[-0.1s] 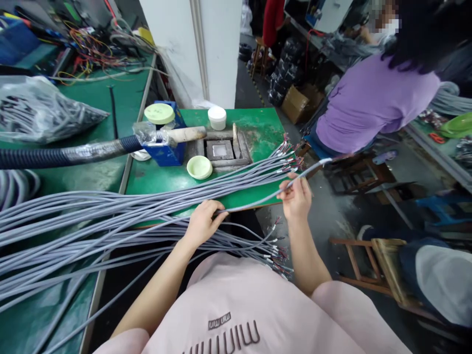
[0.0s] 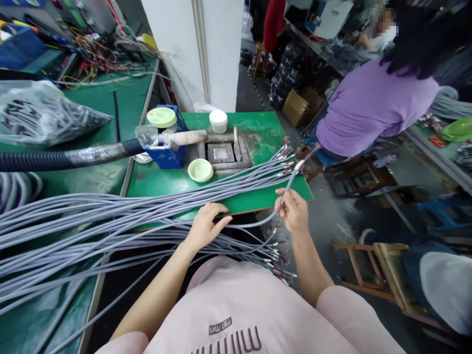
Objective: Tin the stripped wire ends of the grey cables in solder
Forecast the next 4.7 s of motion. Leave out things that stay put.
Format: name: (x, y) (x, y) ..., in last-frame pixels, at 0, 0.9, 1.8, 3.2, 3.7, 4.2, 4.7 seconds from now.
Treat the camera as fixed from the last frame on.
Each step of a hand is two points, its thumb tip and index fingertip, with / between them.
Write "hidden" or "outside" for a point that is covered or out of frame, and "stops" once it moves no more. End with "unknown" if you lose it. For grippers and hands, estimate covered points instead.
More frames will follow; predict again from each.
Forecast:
grey cable with stripped wire ends: (286, 193) (239, 233) (238, 235) (245, 217) (238, 181) (239, 175) (245, 176)
left hand: (231, 217)/(229, 212) (225, 207)/(222, 208) (226, 207)/(226, 206) (221, 206)/(218, 207) (204, 201)/(204, 199) (198, 202)/(200, 198) (197, 202)/(199, 199)
right hand: (286, 191)/(277, 192) (239, 236)/(236, 243) (239, 238)/(235, 246) (227, 206)/(224, 211) (208, 169)/(218, 178) (200, 168)/(205, 168) (206, 156)/(211, 158)

